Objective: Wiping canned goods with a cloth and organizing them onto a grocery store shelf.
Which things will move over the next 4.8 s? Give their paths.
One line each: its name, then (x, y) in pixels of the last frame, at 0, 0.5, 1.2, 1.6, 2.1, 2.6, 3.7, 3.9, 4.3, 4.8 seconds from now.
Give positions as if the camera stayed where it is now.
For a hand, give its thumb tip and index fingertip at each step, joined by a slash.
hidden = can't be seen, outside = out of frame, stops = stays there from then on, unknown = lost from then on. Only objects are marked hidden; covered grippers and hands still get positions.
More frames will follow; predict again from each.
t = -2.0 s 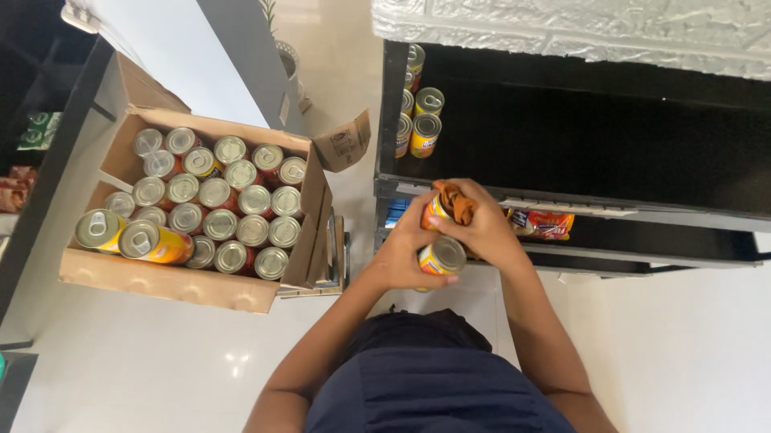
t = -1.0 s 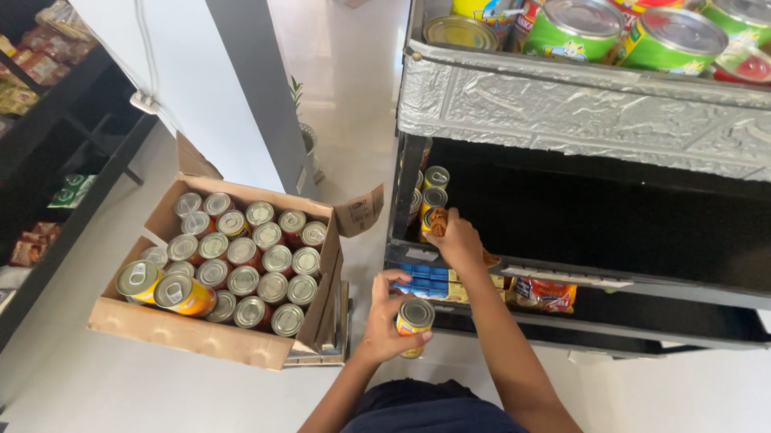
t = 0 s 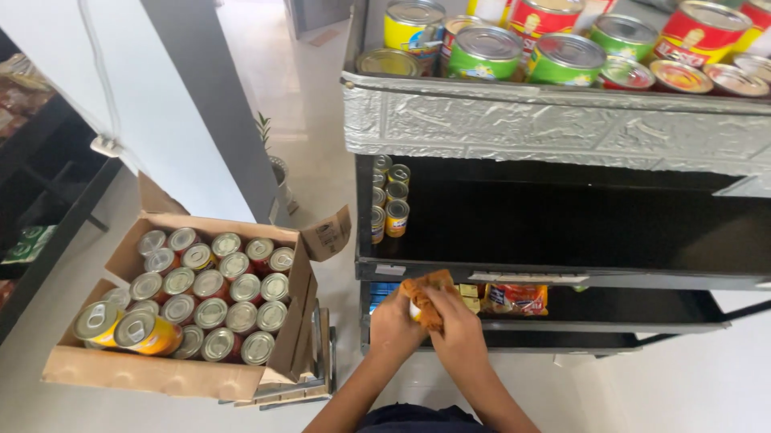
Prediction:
orange cloth: (428, 292) (468, 309) (502, 378) (562, 353) (492, 323) (463, 314) (432, 319) (431, 337) (422, 308) (412, 274)
slim yellow can: (418, 309) (466, 344) (496, 316) (510, 328) (465, 325) (439, 319) (405, 304) (415, 299) (422, 278) (402, 230)
left hand: (430, 308)/(413, 283) (484, 362)/(471, 333) (473, 283)/(519, 310) (498, 299)/(520, 310) (450, 295)/(475, 297) (455, 323)/(442, 294) (426, 309)/(402, 283) (431, 307)/(420, 281) (442, 301)/(427, 253) (407, 266)/(401, 255)
right hand: (431, 323)/(428, 286) (466, 313)/(474, 292) (497, 368)/(500, 354) (557, 379)/(560, 353) (494, 334)/(509, 296) (455, 315)/(447, 308) (430, 300)/(414, 300) (430, 303)/(423, 327) (423, 299)/(420, 265) (395, 247)/(417, 232)

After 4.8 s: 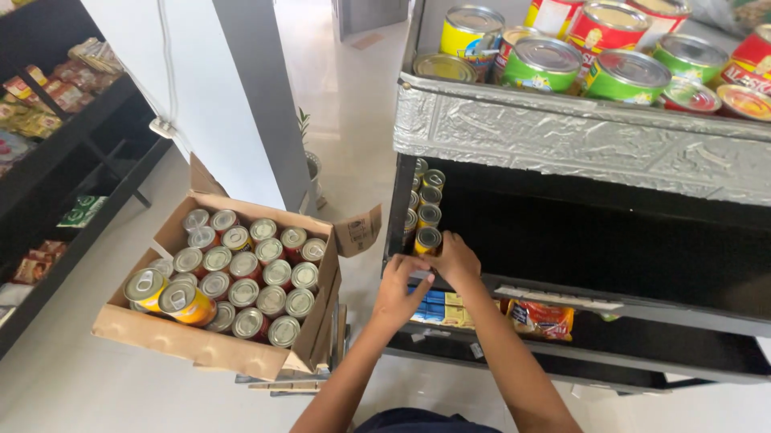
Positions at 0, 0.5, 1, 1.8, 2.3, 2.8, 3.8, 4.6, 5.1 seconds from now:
orange cloth: (433, 287) (426, 255) (379, 260) (185, 286) (220, 338) (303, 363) outside outside outside
slim yellow can: (426, 242) (427, 230) (447, 223) stops
slim yellow can: (188, 304) (188, 304) (188, 304) (203, 318) (245, 358) (301, 419) outside outside outside
left hand: (431, 278)/(425, 267) (427, 283)/(422, 277) (368, 302)/(358, 288) (229, 317)/(182, 305) (267, 351)/(227, 336) (307, 406)/(277, 389) outside outside outside
right hand: (418, 258)/(442, 245) (419, 241)/(440, 229) (383, 257)/(386, 243) (194, 290)/(187, 270) (221, 331)/(233, 329) (293, 316)/(318, 350) outside outside outside

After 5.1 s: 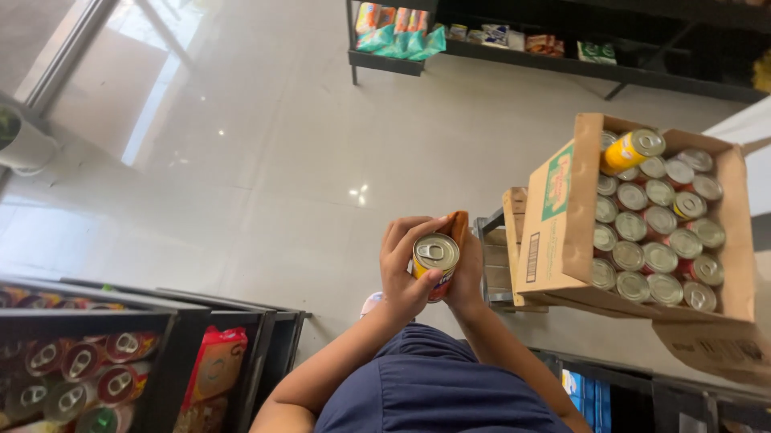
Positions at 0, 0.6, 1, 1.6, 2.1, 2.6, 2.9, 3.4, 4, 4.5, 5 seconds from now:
orange cloth: (457, 231) (503, 295) (556, 295) (551, 364) (629, 428) outside outside outside outside outside outside
slim yellow can: (434, 261) (453, 245) (526, 305) (558, 318) outside outside outside outside outside outside outside
left hand: (443, 272)/(442, 222) (428, 206)/(464, 219) (547, 342)/(548, 284) (578, 281)/(595, 315) (599, 404)/(612, 430) (690, 427)/outside outside outside outside outside outside
right hand: (451, 236)/(432, 235) (491, 309)/(496, 291) (546, 304)/(540, 282) (516, 373)/(535, 360) outside/(631, 432) outside outside outside outside outside outside

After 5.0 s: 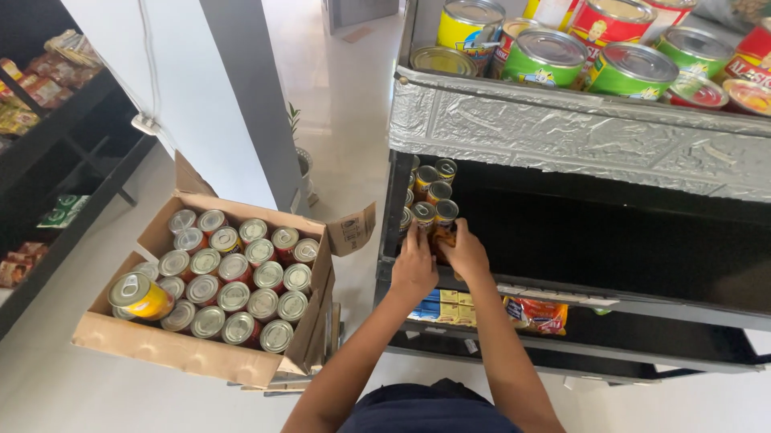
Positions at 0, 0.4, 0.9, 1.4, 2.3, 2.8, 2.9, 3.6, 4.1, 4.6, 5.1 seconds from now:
orange cloth: (443, 245) (460, 236) (456, 220) (452, 214) (444, 229) (446, 236) (447, 239) (366, 270) (177, 260) (188, 297) (228, 344)
slim yellow can: (446, 215) (445, 196) hidden hidden (444, 194) (429, 206) (418, 202) (438, 199) stops
slim yellow can: (423, 218) (423, 208) (430, 191) (425, 186) (429, 172) stops
wide yellow can: (141, 297) (141, 297) (141, 297) (141, 297) (141, 297) (141, 297) (141, 297) (141, 297) (165, 277) (234, 310) (270, 358)
slim yellow can: (446, 171) (446, 171) (448, 156) (450, 140) (460, 160) stops
left hand: (433, 260)/(422, 226) (453, 241)/(442, 205) (441, 227)/(436, 202) (438, 222)/(432, 202) (441, 223)/(420, 207) (443, 236)/(424, 214) (441, 246)/(427, 222) (370, 304)/(363, 272) (191, 284)/(122, 279) (260, 306)/(240, 289) (280, 355)/(278, 333)
right hand: (440, 244)/(459, 223) (456, 213)/(447, 209) (428, 158)/(428, 133) (423, 139)/(423, 124) (436, 201)/(443, 183) (432, 216)/(431, 190) (421, 214)/(425, 196) (383, 274)/(369, 251) (173, 268)/(152, 241) (176, 308)/(185, 295) (223, 330)/(233, 339)

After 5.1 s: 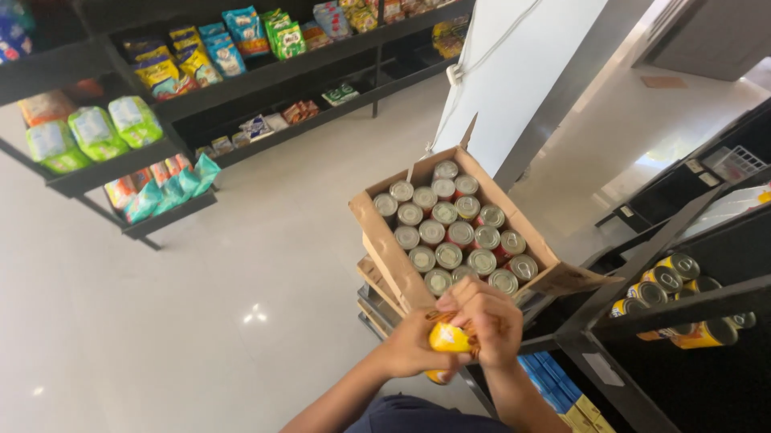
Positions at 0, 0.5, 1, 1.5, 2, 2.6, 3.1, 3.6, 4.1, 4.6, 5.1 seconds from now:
orange cloth: (455, 325) (448, 354) (443, 364) (569, 410) (579, 403) outside outside outside (656, 362) (649, 368) (602, 335)
wide yellow can: (448, 346) (433, 387) (458, 344) (518, 379) (554, 420) outside outside (721, 395) (687, 326) (678, 327) (706, 352)
left hand: (460, 354)/(461, 330) (451, 377)/(428, 324) (443, 324)/(466, 337) (499, 342)/(516, 356) (538, 373)/(563, 391) outside outside (724, 405)/(735, 373) (690, 353)/(682, 310) (686, 359)/(689, 330) (600, 356)/(606, 319)
right hand: (466, 315)/(456, 321) (445, 366)/(438, 341) (462, 411)/(456, 377) outside/(557, 406) (581, 420)/(593, 390) outside outside/(704, 427) (682, 405)/(721, 380) (668, 326)/(689, 313) (653, 343)/(670, 337) (606, 321)/(605, 314)

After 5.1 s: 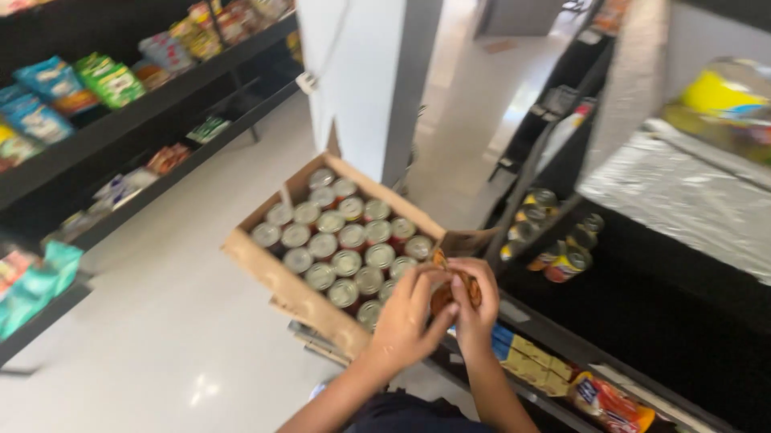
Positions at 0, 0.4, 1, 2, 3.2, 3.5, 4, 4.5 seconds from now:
orange cloth: (455, 289) (386, 227) (407, 289) (411, 306) (363, 266) (392, 289) (424, 360) (477, 350)
white and red luncheon meat can: (374, 296) (374, 296) (374, 296) (376, 288) (359, 304) (363, 319) (395, 308) (458, 374)
left hand: (455, 309)/(447, 274) (301, 271)/(296, 262) (335, 317)/(362, 268) (355, 292)/(399, 280) (347, 267)/(380, 302) (359, 279)/(387, 315) (385, 282)/(417, 312) (473, 377)/(469, 345)
right hand: (460, 274)/(458, 268) (383, 210)/(384, 206) (415, 271)/(415, 268) (417, 291)/(417, 287) (389, 260)/(371, 268) (419, 274)/(405, 299) (405, 366)/(391, 358) (505, 330)/(483, 350)

